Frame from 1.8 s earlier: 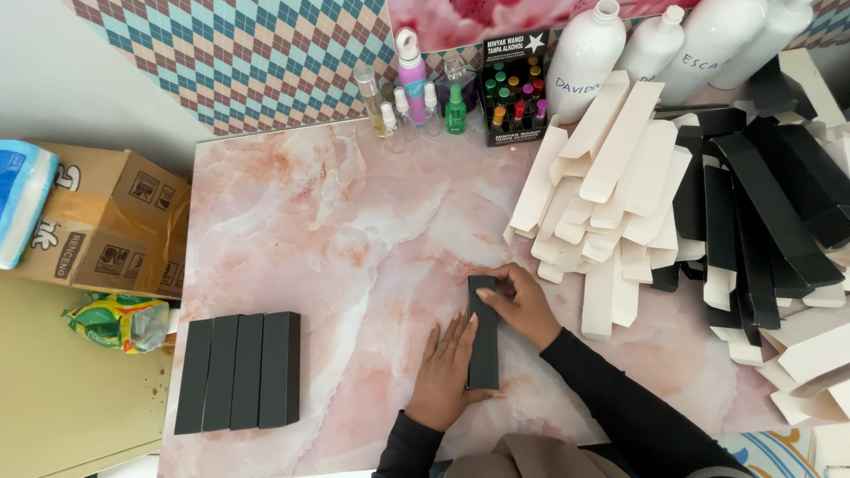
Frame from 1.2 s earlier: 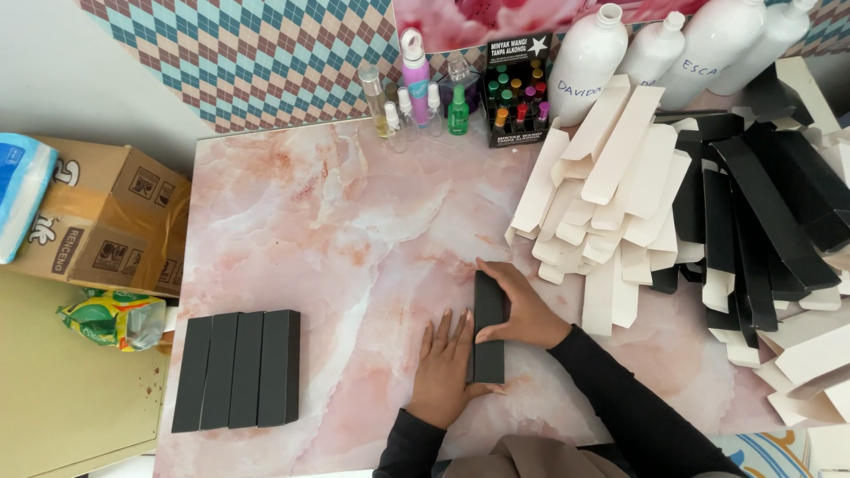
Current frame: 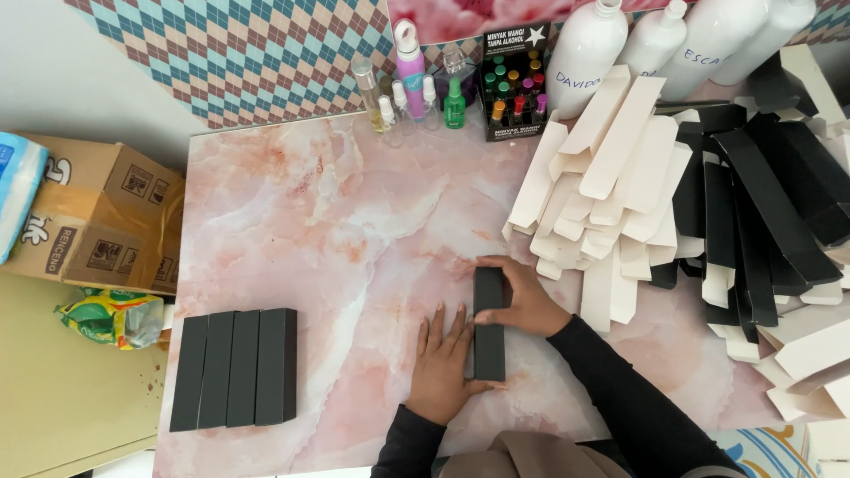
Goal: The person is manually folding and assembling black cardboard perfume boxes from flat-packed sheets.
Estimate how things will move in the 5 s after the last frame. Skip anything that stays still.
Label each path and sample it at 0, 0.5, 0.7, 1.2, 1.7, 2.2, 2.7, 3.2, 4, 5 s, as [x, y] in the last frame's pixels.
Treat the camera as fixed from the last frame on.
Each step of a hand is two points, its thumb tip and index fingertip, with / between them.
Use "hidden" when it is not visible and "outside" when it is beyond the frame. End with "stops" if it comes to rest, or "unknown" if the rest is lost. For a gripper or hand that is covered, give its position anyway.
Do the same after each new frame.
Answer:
left hand: [504, 386]/[474, 317] [502, 385]/[488, 323] [500, 390]/[473, 318] [505, 392]/[471, 316] [504, 391]/[476, 314] [504, 388]/[480, 316] [507, 394]/[475, 317] [505, 392]/[492, 324] [504, 387]/[489, 320] [505, 385]/[487, 317]
right hand: [476, 319]/[477, 261] [505, 255]/[502, 246] [489, 290]/[497, 250] [470, 306]/[476, 266] [498, 270]/[505, 256] [503, 266]/[510, 261] [477, 340]/[478, 276] [503, 261]/[503, 261] [484, 279]/[491, 258] [500, 268]/[492, 258]

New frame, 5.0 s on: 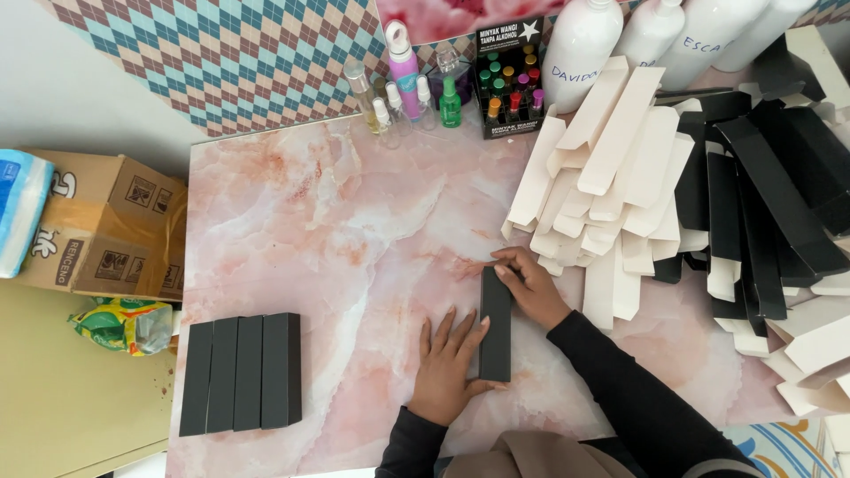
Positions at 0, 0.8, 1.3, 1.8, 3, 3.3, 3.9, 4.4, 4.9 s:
assembled black perfume box: [495, 324] [362, 351] [310, 363] [307, 361] hidden hidden hidden hidden [312, 369]
flat black carton with open flaps: [722, 212] [722, 212] [722, 212] [722, 212] [722, 212] [722, 212] [729, 208] [711, 248] [510, 301]
left hand: [507, 385]/[487, 318] [362, 425]/[369, 405] [314, 432]/[313, 411] [310, 429]/[307, 411] [521, 351]/[538, 325] [618, 319]/[644, 295] [731, 256]/[714, 216] [737, 259]/[701, 211] [535, 308]/[490, 261]
right hand: [500, 268]/[492, 258] [366, 320]/[353, 294] [307, 337]/[294, 314] [304, 339]/[292, 314] [542, 355]/[534, 355] [642, 322]/[623, 324] [719, 255]/[719, 231] [794, 331]/[816, 321] [547, 329]/[535, 300]

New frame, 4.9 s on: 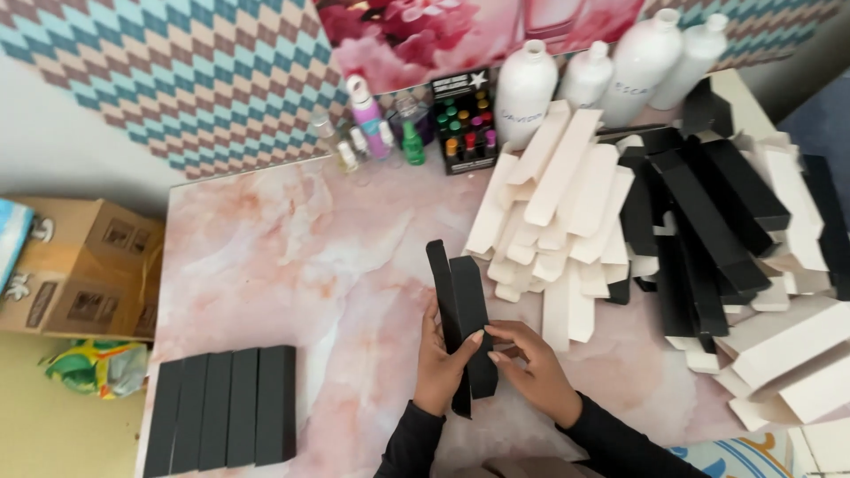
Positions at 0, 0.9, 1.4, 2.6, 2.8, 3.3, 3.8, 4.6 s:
flat black carton with open flaps: [464, 328] [433, 344] [434, 343] [444, 347] stops
left hand: [477, 333]/[439, 290] [469, 362]/[426, 318] [460, 354]/[432, 315] [479, 369]/[430, 320] [487, 388]/[429, 319] [463, 390]/[431, 328] [466, 395]/[411, 321] [467, 393]/[419, 321]
right hand: [493, 353]/[483, 326] [448, 328]/[448, 321] [447, 295]/[460, 304] [452, 327]/[433, 306] [468, 390]/[450, 371] [470, 313]/[447, 299] [440, 342]/[415, 327] [459, 333]/[437, 317]

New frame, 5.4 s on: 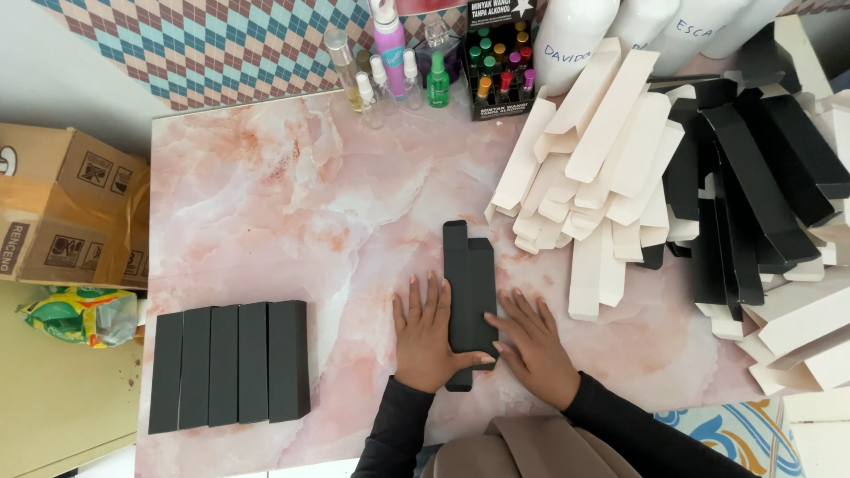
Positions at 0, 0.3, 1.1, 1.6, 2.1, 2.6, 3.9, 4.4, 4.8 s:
flat black carton with open flaps: [470, 305] [469, 300] [485, 293] [483, 292] [479, 297] [478, 297] [470, 291] [476, 303] [479, 310]
left hand: [494, 360]/[444, 280] [490, 343]/[452, 278] [496, 329]/[467, 284] [500, 333]/[467, 281] [494, 339]/[473, 288] [494, 338]/[470, 288] [471, 327]/[441, 282] [473, 305]/[448, 268] [468, 303]/[461, 279]
right hand: [497, 344]/[485, 314] [491, 334]/[481, 291] [486, 296]/[468, 279] [491, 318]/[480, 305] [522, 331]/[493, 320] [497, 276]/[486, 258] [482, 314]/[480, 278] [485, 318]/[488, 288] [485, 302]/[490, 303]

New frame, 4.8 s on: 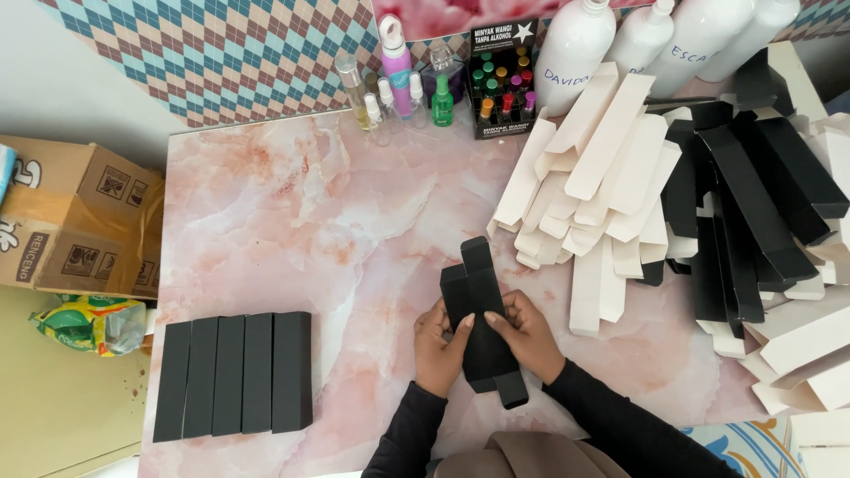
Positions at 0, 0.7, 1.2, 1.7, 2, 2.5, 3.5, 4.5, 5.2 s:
flat black carton with open flaps: [482, 323] [487, 331] [475, 313] [483, 319] [485, 323] [463, 305] [438, 280] [468, 297] [479, 307]
left hand: [471, 315]/[464, 291] [474, 321]/[458, 285] [481, 326]/[428, 281] [485, 336]/[442, 283] [488, 338]/[448, 284] [466, 321]/[410, 282] [448, 312]/[389, 286] [464, 280]/[459, 262] [469, 271]/[443, 235]
right hand: [487, 314]/[493, 315] [498, 264]/[511, 288] [488, 281]/[492, 295] [503, 269]/[505, 286] [512, 263]/[514, 285] [483, 286]/[490, 308] [470, 309]/[493, 322] [486, 294]/[488, 294] [482, 248]/[480, 257]

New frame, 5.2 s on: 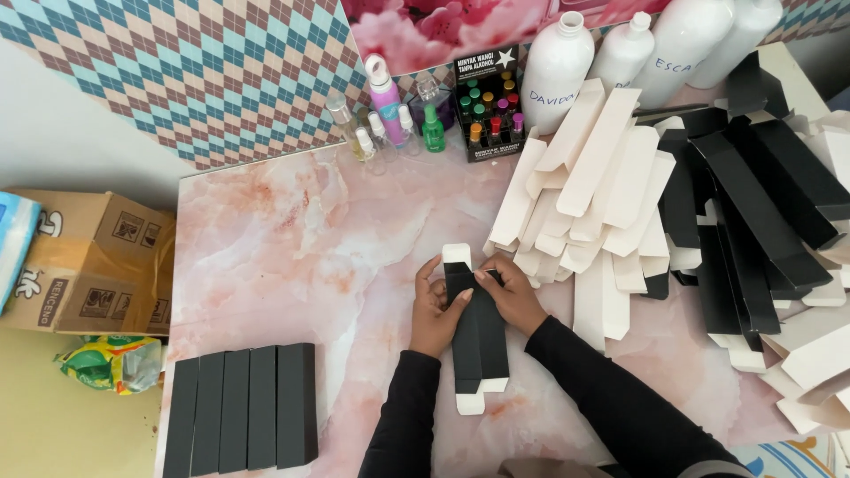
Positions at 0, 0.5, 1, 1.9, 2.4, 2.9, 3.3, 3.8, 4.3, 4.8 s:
flat black carton with open flaps: [478, 329] [479, 331] [479, 333] [480, 336] [483, 338] [485, 339] [483, 326] [419, 265] [477, 323] [474, 321]
left hand: [466, 292]/[439, 258] [472, 295]/[443, 255] [472, 295]/[441, 253] [473, 297]/[454, 262] [465, 286]/[467, 286] [452, 285]/[456, 273] [436, 278]/[438, 250] [404, 266]/[437, 249] [483, 312]/[474, 272] [471, 295]/[465, 267]
right hand: [477, 269]/[477, 278] [481, 270]/[486, 286] [477, 272]/[484, 287] [479, 269]/[485, 286] [479, 270]/[485, 288] [474, 273]/[482, 291] [490, 264]/[491, 274] [476, 279]/[475, 279] [506, 252]/[489, 250] [476, 278]/[484, 255]

